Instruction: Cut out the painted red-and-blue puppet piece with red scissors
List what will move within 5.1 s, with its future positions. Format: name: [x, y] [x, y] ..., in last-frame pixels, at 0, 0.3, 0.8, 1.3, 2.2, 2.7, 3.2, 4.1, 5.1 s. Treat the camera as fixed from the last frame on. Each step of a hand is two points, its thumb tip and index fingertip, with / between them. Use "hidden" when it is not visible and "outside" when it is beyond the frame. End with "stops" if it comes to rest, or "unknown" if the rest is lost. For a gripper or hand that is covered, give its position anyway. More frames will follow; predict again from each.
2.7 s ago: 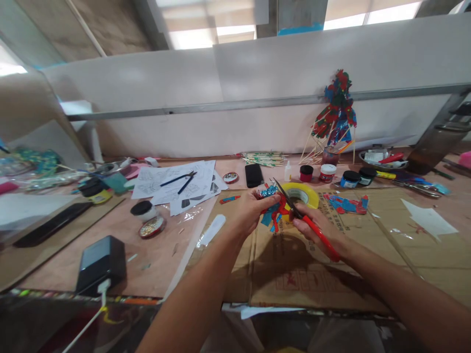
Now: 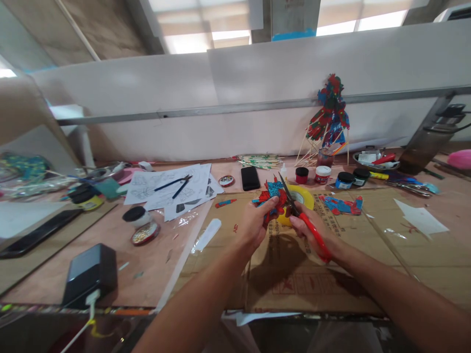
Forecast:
left hand: [282, 198]/[278, 198] [282, 198]/[278, 198] [282, 198]/[279, 198] [282, 198]/[278, 197] [269, 192]/[267, 193] [275, 194]/[271, 194] [275, 193]/[271, 194] [277, 194]/[272, 194] [274, 194]/[270, 191]

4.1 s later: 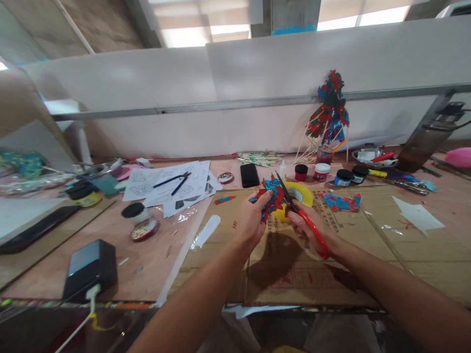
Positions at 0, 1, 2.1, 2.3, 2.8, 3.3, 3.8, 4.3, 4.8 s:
red-and-blue painted puppet piece: [271, 195] [267, 193] [267, 195] [266, 196] [266, 197] [265, 197] [267, 199] [264, 207] [268, 208]
left hand: [276, 190]/[272, 191] [273, 190]/[269, 187] [275, 195]/[268, 194] [275, 195]/[268, 194] [274, 195]/[269, 195] [273, 197]/[268, 195] [275, 198]/[272, 198] [269, 195]/[260, 195] [274, 196]/[263, 196]
right hand: [285, 214]/[286, 217] [285, 214]/[290, 221] [282, 216]/[288, 222] [282, 217]/[288, 223] [281, 219]/[288, 224] [281, 220]/[286, 224] [281, 220]/[284, 223] [281, 223]/[280, 223] [285, 226]/[285, 224]

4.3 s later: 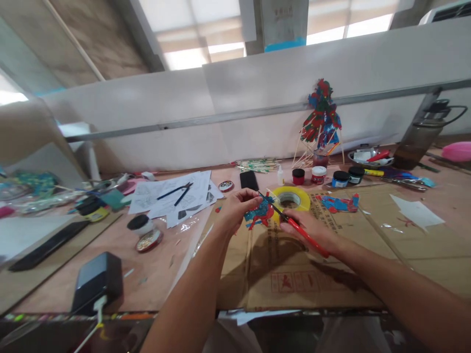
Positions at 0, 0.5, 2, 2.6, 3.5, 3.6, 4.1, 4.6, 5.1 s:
red-handled scissors: [291, 222] [292, 218] hidden [297, 218] stops
red-and-blue painted puppet piece: [261, 212] [264, 212] [283, 214] [288, 212] [290, 211] [289, 211] [289, 215] [285, 217] [284, 216]
left hand: [265, 200]/[257, 200] [268, 200]/[259, 201] [280, 203]/[271, 205] [283, 205]/[273, 207] [283, 205]/[270, 210] [283, 204]/[270, 211] [280, 206]/[270, 213] [277, 209]/[268, 214] [276, 210]/[266, 214]

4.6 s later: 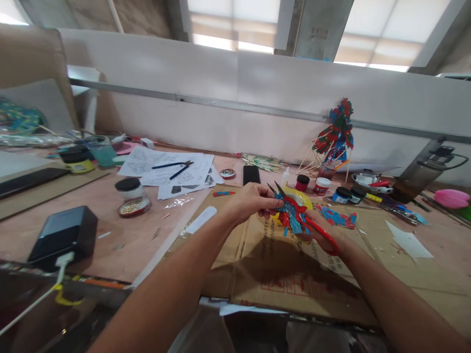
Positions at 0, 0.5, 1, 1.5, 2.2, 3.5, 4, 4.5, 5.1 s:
red-and-blue painted puppet piece: [292, 215] [291, 214] [297, 206] [301, 200] [302, 190] [299, 205] [293, 207] [289, 210] [285, 209]
left hand: [285, 205]/[275, 208] [285, 206]/[273, 207] [287, 194]/[277, 205] [288, 195]/[282, 207] [294, 196]/[288, 211] [286, 193]/[282, 200] [285, 191]/[279, 197] stops

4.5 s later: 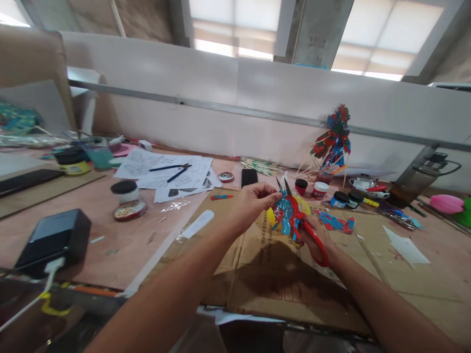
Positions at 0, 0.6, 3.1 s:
red-and-blue painted puppet piece: [288, 215] [284, 213] [301, 215]
left hand: [284, 194]/[276, 201] [284, 195]/[276, 202] [290, 201]/[282, 212]

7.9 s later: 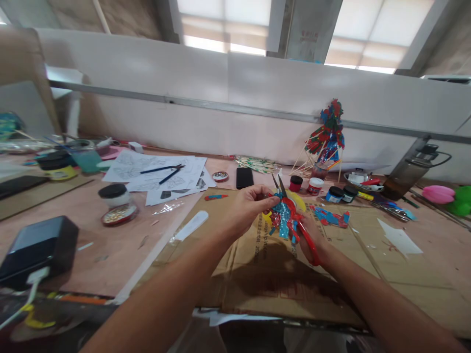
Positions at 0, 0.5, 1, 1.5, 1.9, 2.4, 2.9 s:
red-and-blue painted puppet piece: [284, 218] [281, 217] [277, 215] [273, 212] [271, 213] [268, 213] [266, 207]
left hand: [281, 199]/[272, 203] [281, 199]/[272, 200] [280, 198]/[271, 199] [280, 194]/[271, 197] [281, 195]/[272, 199] [279, 196]/[266, 201] [274, 189]/[263, 196]

